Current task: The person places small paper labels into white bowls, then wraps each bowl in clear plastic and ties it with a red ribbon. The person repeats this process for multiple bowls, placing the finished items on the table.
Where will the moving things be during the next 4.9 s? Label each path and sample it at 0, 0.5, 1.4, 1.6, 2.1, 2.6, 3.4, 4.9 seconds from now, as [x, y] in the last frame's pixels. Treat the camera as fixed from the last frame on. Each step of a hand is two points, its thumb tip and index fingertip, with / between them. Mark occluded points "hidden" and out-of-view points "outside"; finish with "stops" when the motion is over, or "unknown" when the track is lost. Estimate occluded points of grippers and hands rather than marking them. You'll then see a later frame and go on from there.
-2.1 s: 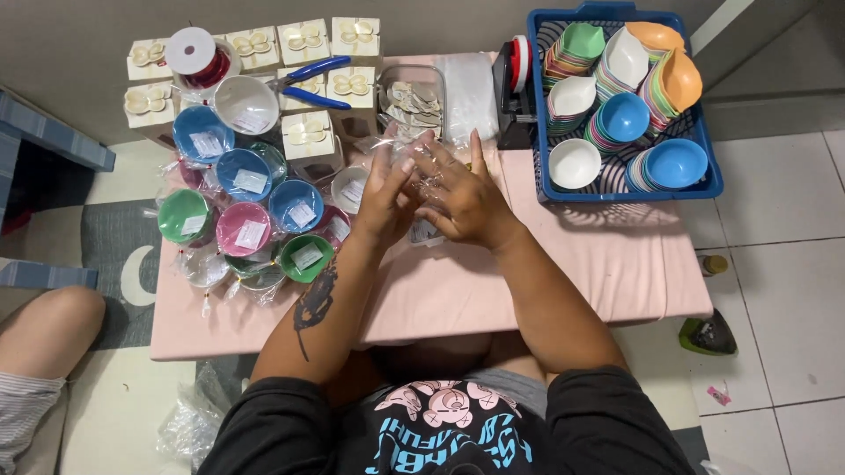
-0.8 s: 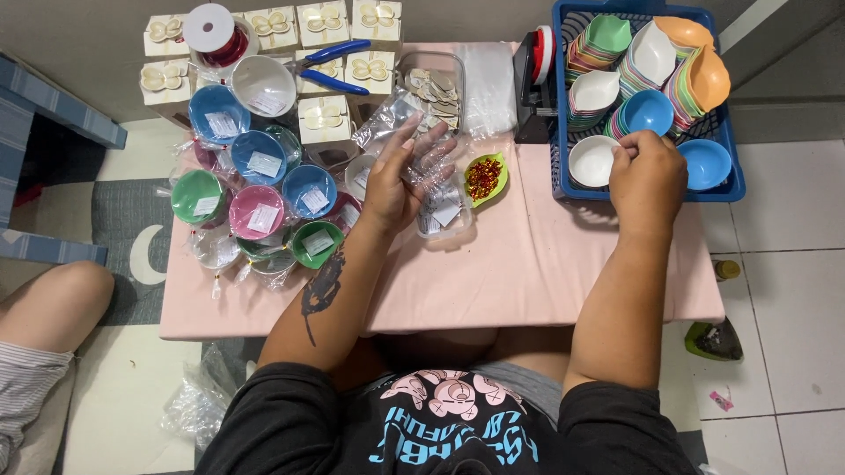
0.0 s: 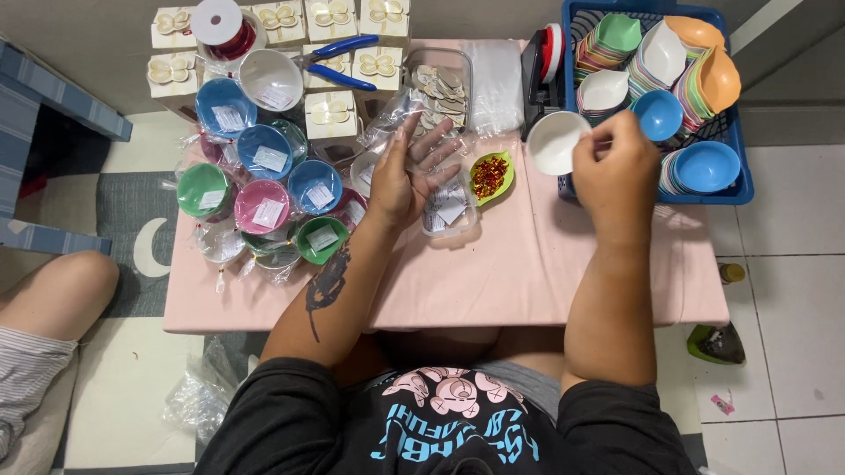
small round white bowl: [558, 142] [480, 162] [472, 162] [464, 160] [445, 146] [439, 141] [450, 147] [442, 144]
clear plastic bag: [404, 132] [402, 135] [388, 131] [397, 127] [400, 136] [417, 131] [440, 145] [437, 144]
left hand: [399, 130]/[414, 109] [385, 128]/[401, 106] [409, 132]/[406, 99] [425, 141]/[413, 100] [430, 144]/[404, 96] [440, 152]/[410, 98] [426, 142]/[423, 117] [459, 181]/[425, 106]
right hand: [587, 139]/[596, 140] [504, 156]/[513, 160] [498, 157]/[504, 159] [487, 146]/[490, 148] [488, 137]/[474, 137] [496, 131]/[485, 134] [476, 140]/[480, 134] [486, 150]/[494, 157]

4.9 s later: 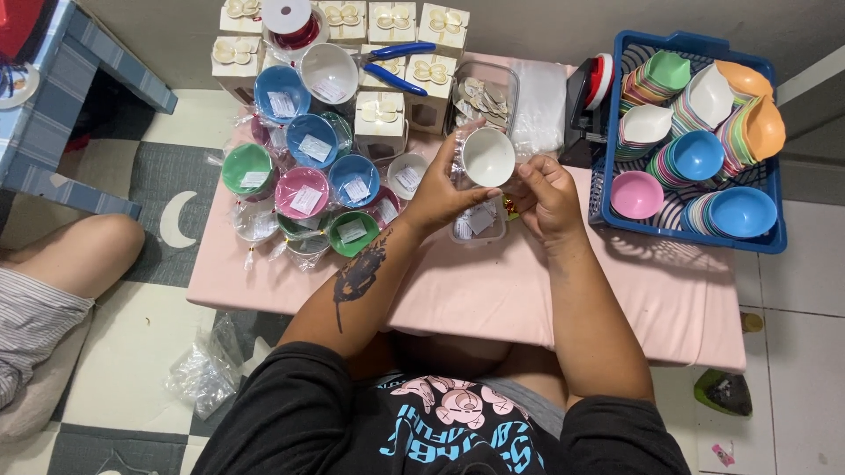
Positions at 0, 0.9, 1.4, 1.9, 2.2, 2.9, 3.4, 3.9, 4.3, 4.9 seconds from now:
small round white bowl: [487, 157] [439, 133] [439, 132] [427, 125] [443, 132] [437, 130] [460, 143] [460, 143] [472, 151] [474, 153]
clear plastic bag: [481, 156] [447, 140] [443, 140] [433, 132] [446, 137] [447, 138] [460, 147] [462, 148] [475, 152] [486, 153]
small white paper label: hidden hidden [479, 202] [505, 164] [516, 153] [523, 154] [504, 159] [489, 153] [485, 156] [481, 157]
left hand: [499, 195]/[476, 118] [429, 151]/[426, 113] [430, 147]/[434, 115] [423, 144]/[424, 109] [443, 152]/[442, 109] [431, 149]/[432, 105] [461, 162]/[444, 106] [460, 160]/[446, 114] [465, 168]/[448, 114] [466, 169]/[457, 116]
right hand: [527, 168]/[534, 175] [472, 220]/[471, 197] [483, 203]/[482, 195] [514, 168]/[522, 157] [526, 157]/[538, 149] [533, 161]/[542, 160] [519, 165]/[522, 158] [501, 179]/[508, 158] [494, 179]/[499, 164] [488, 184]/[499, 177]

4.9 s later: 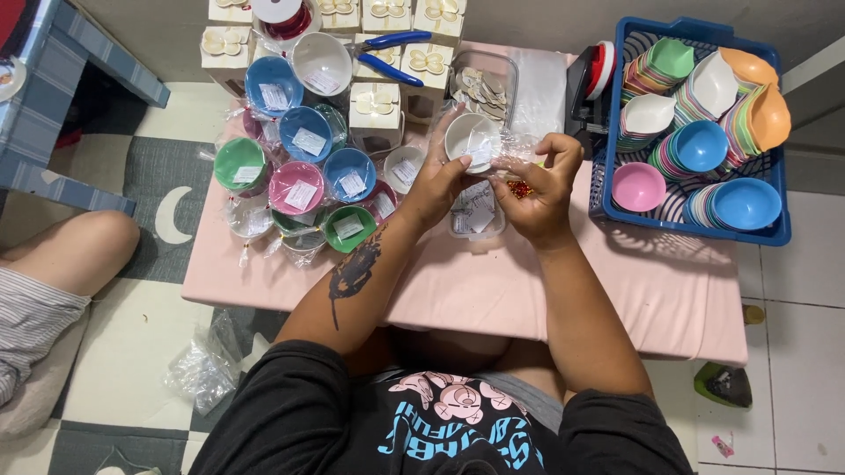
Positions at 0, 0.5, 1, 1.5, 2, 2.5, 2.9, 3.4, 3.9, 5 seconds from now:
small round white bowl: [473, 142] [485, 151] [483, 143] [496, 146] [492, 151] [489, 145] [488, 158] [480, 162] [475, 169] [471, 166]
clear plastic bag: [486, 142] [487, 151] [480, 141] [494, 146] [492, 150] [493, 147] [497, 156] stops
small white paper label: [481, 146] [483, 152] [481, 147] [494, 150] [493, 153] [492, 149] [486, 164] hidden hidden hidden
left hand: [465, 159]/[456, 105] [461, 149]/[473, 107] [468, 151]/[462, 104] [470, 149]/[464, 112] [480, 156]/[475, 115] [481, 153]/[457, 92] [505, 190]/[498, 124] [484, 181]/[490, 131] [480, 186]/[485, 138] [485, 185]/[480, 139]
right hand: [488, 174]/[499, 167] [473, 179]/[484, 164] [504, 163]/[510, 148] [520, 150]/[529, 142] [526, 149]/[531, 143] [530, 143]/[530, 145] [523, 150]/[525, 152] [536, 144]/[531, 146] [525, 150]/[517, 153] [513, 157]/[515, 155]

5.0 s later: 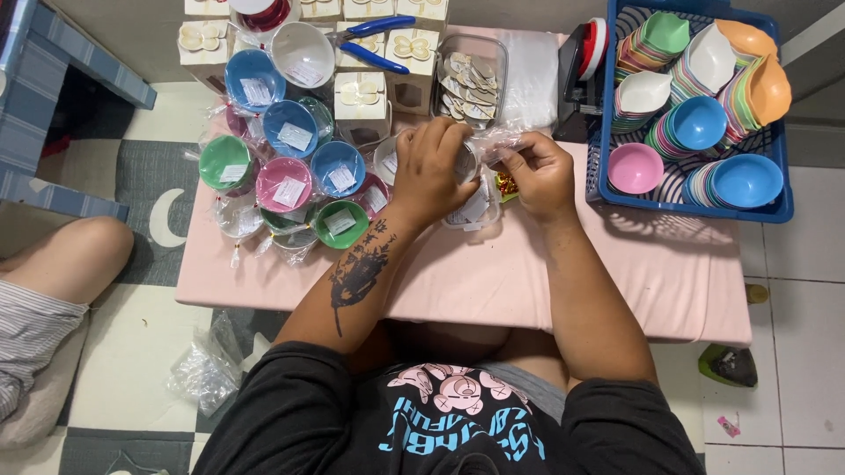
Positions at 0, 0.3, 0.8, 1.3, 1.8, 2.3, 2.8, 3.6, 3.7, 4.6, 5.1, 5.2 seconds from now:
clear plastic bag: [486, 148] [484, 147] [480, 160] [477, 164] [479, 170] [472, 167] [474, 170] [468, 168] [469, 169] [485, 162] stops
left hand: [476, 178]/[469, 132] [472, 175]/[464, 138] [467, 184]/[472, 149] [466, 183]/[474, 150] [469, 186]/[465, 158] [468, 181]/[466, 155] [488, 189]/[480, 145] [476, 180]/[480, 157] [477, 182]/[484, 160] [481, 157]/[479, 153] [482, 148]/[475, 149] [481, 148]/[476, 147]
right hand: [503, 149]/[505, 147] [506, 156]/[515, 126] [483, 160]/[486, 151] [492, 158]/[485, 154] [478, 190]/[476, 152] [480, 169]/[479, 162] [497, 159]/[490, 155] [487, 163]/[476, 170] [487, 162]/[477, 169] [474, 172]/[483, 151] [476, 168]/[483, 165] [475, 166]/[483, 162]

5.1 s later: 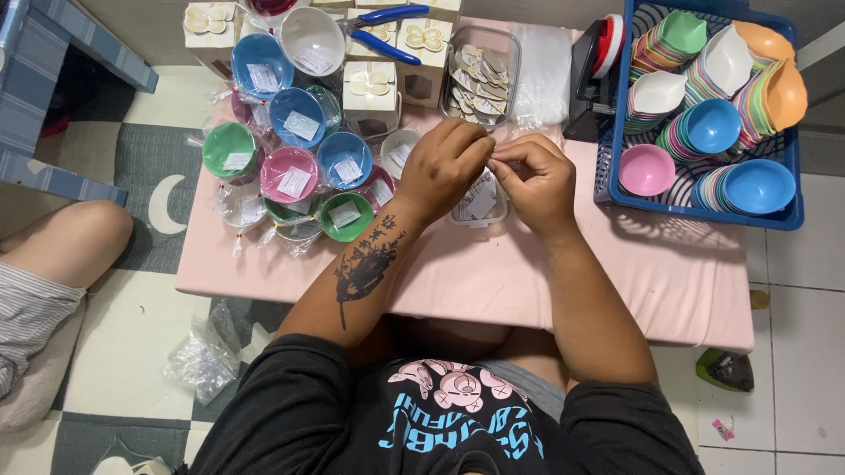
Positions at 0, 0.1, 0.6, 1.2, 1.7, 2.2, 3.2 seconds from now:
left hand: [496, 143]/[488, 143] [495, 143]/[489, 142] [494, 141]/[494, 133] [496, 143]/[494, 144] [498, 166]/[495, 112] [489, 165]/[495, 127] [494, 155]/[497, 131]
right hand: [487, 164]/[495, 161] [486, 161]/[495, 158] [499, 159]/[503, 145] [499, 156]/[494, 156] [504, 151]/[503, 152] stops

